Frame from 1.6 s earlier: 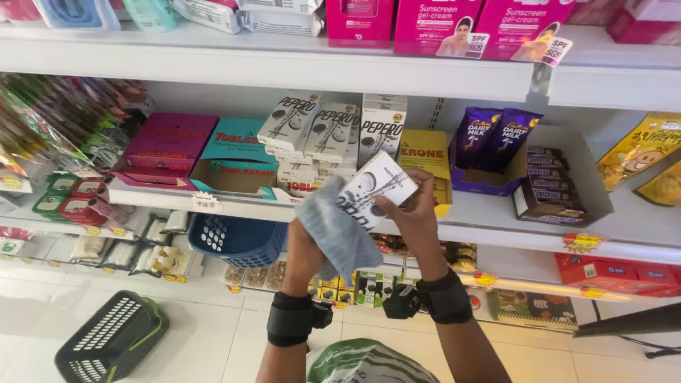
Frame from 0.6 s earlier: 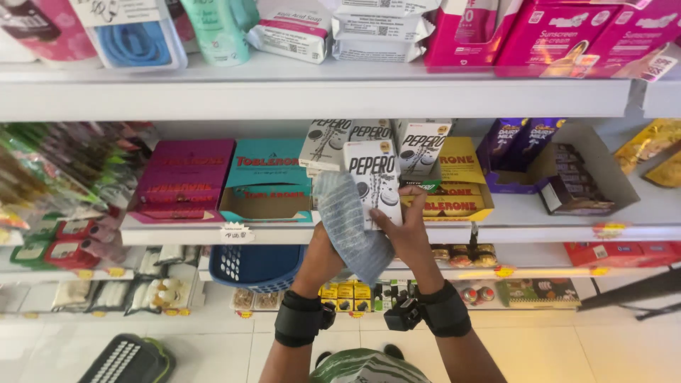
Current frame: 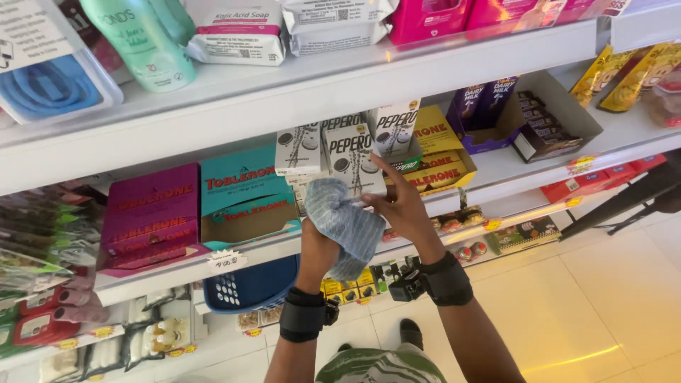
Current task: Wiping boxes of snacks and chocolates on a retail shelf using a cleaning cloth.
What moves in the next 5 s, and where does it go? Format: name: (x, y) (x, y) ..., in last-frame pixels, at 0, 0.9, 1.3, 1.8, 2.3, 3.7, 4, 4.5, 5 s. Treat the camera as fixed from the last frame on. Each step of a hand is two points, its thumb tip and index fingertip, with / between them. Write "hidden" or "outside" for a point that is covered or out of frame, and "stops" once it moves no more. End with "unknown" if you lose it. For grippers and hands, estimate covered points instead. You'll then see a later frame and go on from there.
blue striped cleaning cloth: (345, 223) (385, 218) (402, 223) (404, 238) (353, 254) (318, 300) (287, 288) (267, 289) (267, 289)
white Pepero box: (353, 160) (354, 139) stops
white Pepero box: (395, 128) (395, 128) (395, 128) (407, 151) (404, 192) (338, 230) (316, 256) (308, 268) (311, 259)
left hand: (344, 217)/(344, 204) (390, 213)/(387, 197) (407, 224)/(404, 209) (409, 237)/(405, 222) (381, 257)/(362, 222) (326, 296)/(301, 255) (291, 281)/(266, 248) (277, 282)/(262, 265) (285, 290)/(261, 261)
right hand: (364, 199)/(371, 157) (413, 153)/(413, 129) (412, 142)/(429, 102) (427, 157)/(435, 141) (439, 195)/(444, 168) (339, 252)/(365, 196) (318, 282)/(307, 236) (307, 294)/(306, 237) (315, 283)/(312, 238)

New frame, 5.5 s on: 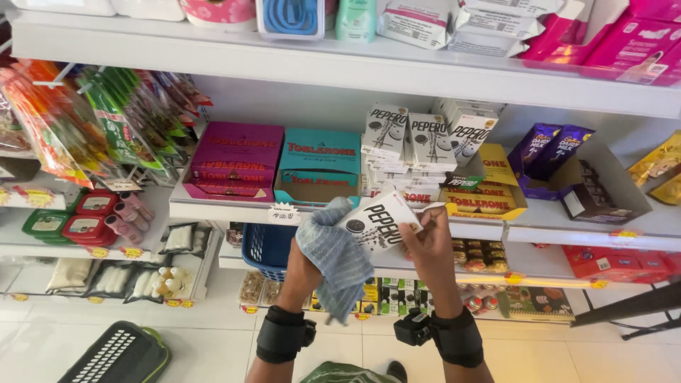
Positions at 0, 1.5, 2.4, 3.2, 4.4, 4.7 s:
blue striped cleaning cloth: (335, 255) (337, 248) (331, 258) (321, 239) (401, 233) (371, 213)
white Pepero box: (379, 222) (364, 236) (379, 238) (381, 219) (410, 177) (383, 160)
left hand: (343, 242)/(336, 216) (360, 248)/(338, 208) (335, 256)/(334, 241) (324, 222)/(321, 203) (410, 238)/(395, 222) (381, 211)/(363, 190)
right hand: (404, 228)/(422, 221) (369, 265)/(377, 210) (394, 237)/(398, 208) (403, 240)/(421, 215) (428, 216)/(434, 174) (400, 202)/(405, 161)

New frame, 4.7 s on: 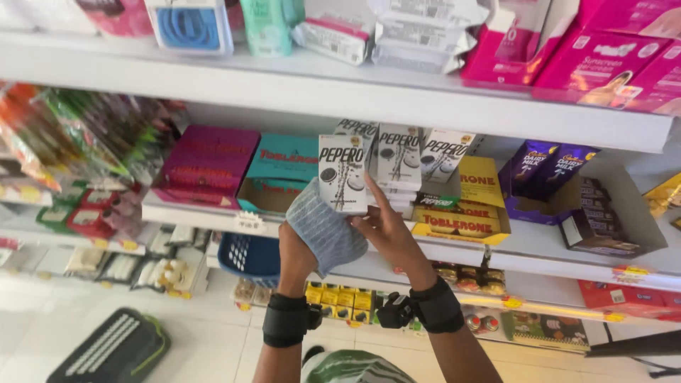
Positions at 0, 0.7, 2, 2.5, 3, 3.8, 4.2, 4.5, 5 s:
blue striped cleaning cloth: (325, 229) (322, 195) (448, 197) (455, 209) (429, 213) (323, 269) (301, 293) (301, 285) (339, 293)
white Pepero box: (343, 173) (353, 152) (356, 137) stops
white Pepero box: (444, 154) (444, 154) (441, 156) (448, 155) (499, 185) (354, 238) (330, 244) (325, 247) (362, 265)
left hand: (335, 228)/(320, 204) (327, 186)/(324, 157) (462, 201)/(462, 176) (469, 208)/(455, 181) (444, 221)/(424, 188) (336, 270)/(330, 233) (304, 276)/(304, 254) (313, 276)/(311, 249) (349, 277)/(337, 243)
right hand: (354, 221)/(367, 176) (363, 183)/(370, 159) (452, 169)/(467, 134) (461, 179)/(461, 158) (529, 191)/(541, 172) (362, 251)/(382, 214) (336, 262)/(358, 228) (332, 268)/(342, 234) (369, 287)/(364, 252)

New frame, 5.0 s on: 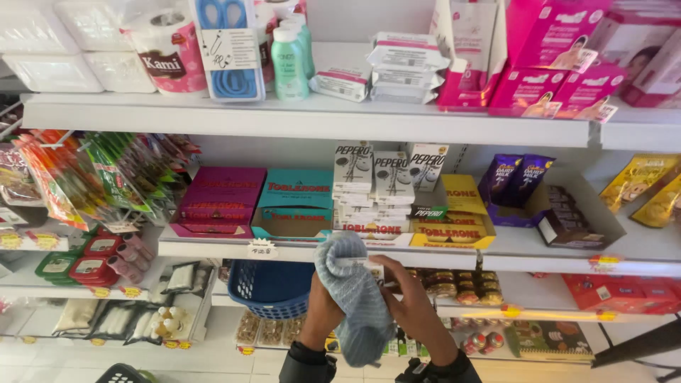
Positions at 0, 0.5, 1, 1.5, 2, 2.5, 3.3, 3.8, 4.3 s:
blue striped cleaning cloth: (355, 296) (393, 285) (384, 311) (365, 299) (362, 285) (371, 282) (334, 292) (324, 276) (347, 280)
white Pepero box: (371, 272) (431, 286) (426, 277) (416, 274) (390, 275) (391, 254) (377, 275) (343, 249) (350, 219)
left hand: (362, 281)/(349, 253) (404, 290)/(399, 269) (381, 289)/(379, 269) (362, 275)/(351, 246) (369, 268)/(361, 251) (380, 279)/(351, 240) (334, 267)/(331, 247) (328, 272)/(323, 251) (356, 284)/(353, 268)
right hand: (380, 290)/(372, 259) (408, 297)/(408, 266) (438, 291)/(455, 278) (433, 291)/(447, 265) (390, 299)/(405, 279) (399, 283)/(410, 244) (399, 292)/(417, 266) (373, 281)/(382, 262) (374, 268)/(383, 250)

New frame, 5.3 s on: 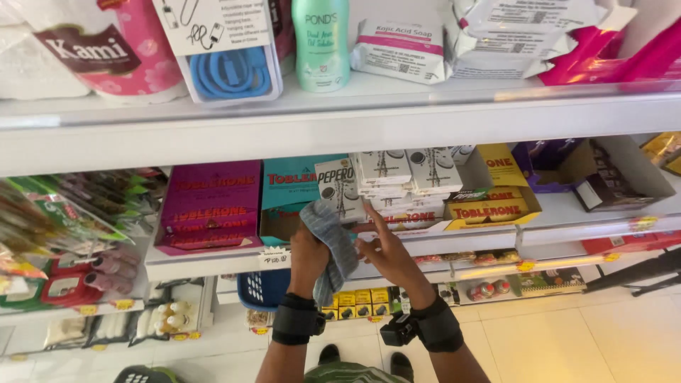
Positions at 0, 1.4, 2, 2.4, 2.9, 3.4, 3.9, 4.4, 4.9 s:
blue striped cleaning cloth: (330, 245) (357, 224) (322, 254) (329, 250) (340, 241) (370, 217) (327, 232) (323, 247) (354, 231)
white Pepero box: (382, 167) (376, 173) (330, 185) (338, 191) (348, 191) (342, 186) hidden hidden hidden
white Pepero box: (339, 189) (349, 206) (349, 206) hidden hidden hidden hidden hidden hidden
white Pepero box: hidden hidden (387, 167) (387, 167) (387, 167) (391, 170) (337, 174) (335, 185) (340, 176)
left hand: (330, 230)/(324, 219) (362, 222)/(358, 199) (331, 249)/(323, 220) (338, 248)/(334, 229) (350, 238)/(343, 215) (376, 215)/(375, 190) (336, 227)/(319, 195) (331, 245)/(318, 215) (367, 229)/(351, 193)
right hand: (358, 244)/(366, 206) (384, 231)/(396, 182) (346, 251)/(349, 207) (352, 246)/(358, 208) (376, 243)/(373, 211) (392, 219)/(392, 176) (350, 230)/(344, 186) (345, 244)/(342, 206) (391, 232)/(381, 209)

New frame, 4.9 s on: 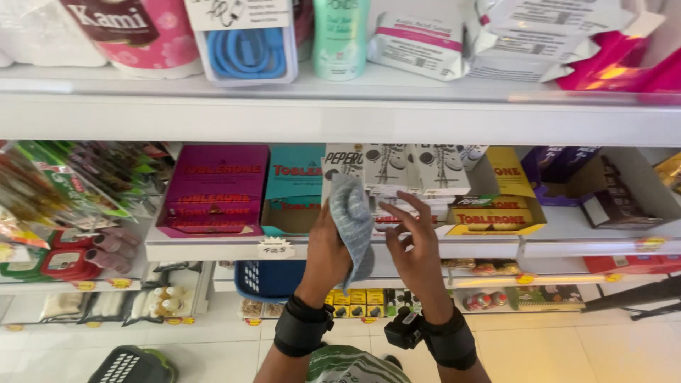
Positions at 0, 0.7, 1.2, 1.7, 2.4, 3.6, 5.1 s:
blue striped cleaning cloth: (352, 226) (424, 225) (344, 230) (324, 223) (322, 221) (432, 221) (483, 225)
white Pepero box: (439, 168) (435, 175) (350, 165) (327, 168) (341, 174) (339, 166) (339, 166)
white Pepero box: (343, 170) (355, 177) (355, 177) (355, 177) hidden hidden hidden
white Pepero box: (472, 155) (472, 155) (472, 155) (472, 155) (472, 155) (472, 155) (558, 181)
left hand: (365, 225)/(352, 188) (436, 230)/(427, 194) (357, 231)/(338, 194) (332, 228)/(320, 195) (331, 221)/(322, 192) (437, 221)/(423, 191) (493, 223)/(455, 192)
right hand: (389, 230)/(381, 206) (444, 223)/(455, 186) (371, 224)/(374, 181) (338, 241)/(346, 195) (343, 232)/(354, 191) (449, 228)/(447, 198) (582, 195)/(585, 175)

